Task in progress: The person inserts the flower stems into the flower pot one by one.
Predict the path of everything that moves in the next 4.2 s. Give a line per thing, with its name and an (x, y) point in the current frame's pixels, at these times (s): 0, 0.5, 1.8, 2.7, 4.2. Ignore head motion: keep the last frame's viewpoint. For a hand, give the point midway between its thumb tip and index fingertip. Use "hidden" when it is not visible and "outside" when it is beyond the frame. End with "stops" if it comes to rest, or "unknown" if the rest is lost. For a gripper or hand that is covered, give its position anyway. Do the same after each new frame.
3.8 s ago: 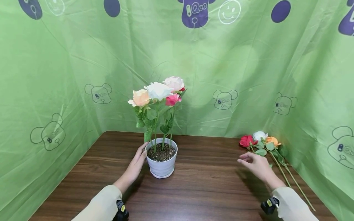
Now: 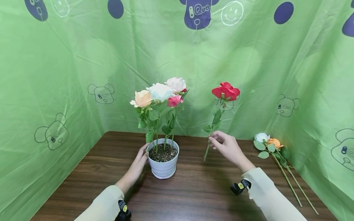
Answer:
red rose: (219, 112) (201, 105) (175, 110) (174, 112) (173, 115)
right hand: (209, 140) (189, 133) (170, 139) (168, 140) (169, 145)

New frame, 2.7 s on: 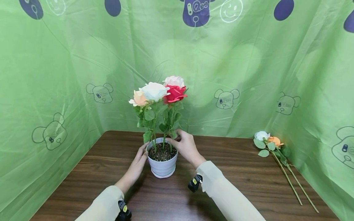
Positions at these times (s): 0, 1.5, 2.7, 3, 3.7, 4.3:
red rose: (174, 110) (172, 113) (180, 114) (183, 114) stops
right hand: (167, 139) (169, 144) (168, 143) (171, 142) (188, 145) (220, 152)

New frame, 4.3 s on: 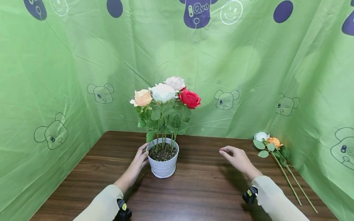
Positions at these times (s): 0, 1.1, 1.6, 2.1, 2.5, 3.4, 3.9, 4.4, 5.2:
white rose: (272, 152) hidden (271, 152) (270, 151) (270, 149) (268, 126) (260, 114) (243, 106) (218, 97)

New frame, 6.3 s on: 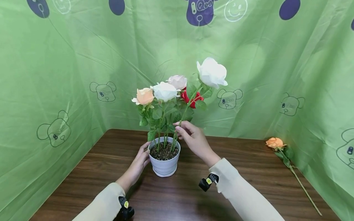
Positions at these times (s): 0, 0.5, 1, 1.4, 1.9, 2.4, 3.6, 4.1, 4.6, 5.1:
white rose: (198, 93) (183, 99) (179, 104) (173, 105) (175, 105) (176, 105) (183, 107) (189, 108) stops
right hand: (174, 127) (168, 132) (166, 134) (164, 136) (168, 139) (166, 139) (166, 138) (168, 140) (186, 141) (211, 145)

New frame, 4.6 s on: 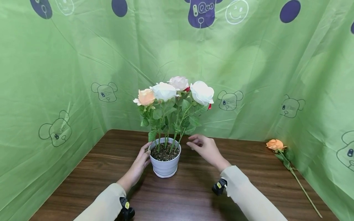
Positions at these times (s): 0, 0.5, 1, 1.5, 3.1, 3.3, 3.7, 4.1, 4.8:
orange rose: (286, 161) (286, 161) (286, 161) (286, 161) hidden (283, 162) (283, 156) (277, 146) (264, 126)
right hand: (187, 142) (211, 146) (240, 153) (274, 158) unknown

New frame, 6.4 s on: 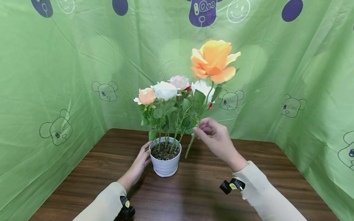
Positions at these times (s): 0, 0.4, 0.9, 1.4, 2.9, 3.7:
orange rose: (209, 91) (200, 104) (180, 107) (169, 106) (168, 109) (175, 109)
right hand: (196, 130) (179, 133) (171, 136) (165, 136) (164, 140) (163, 139)

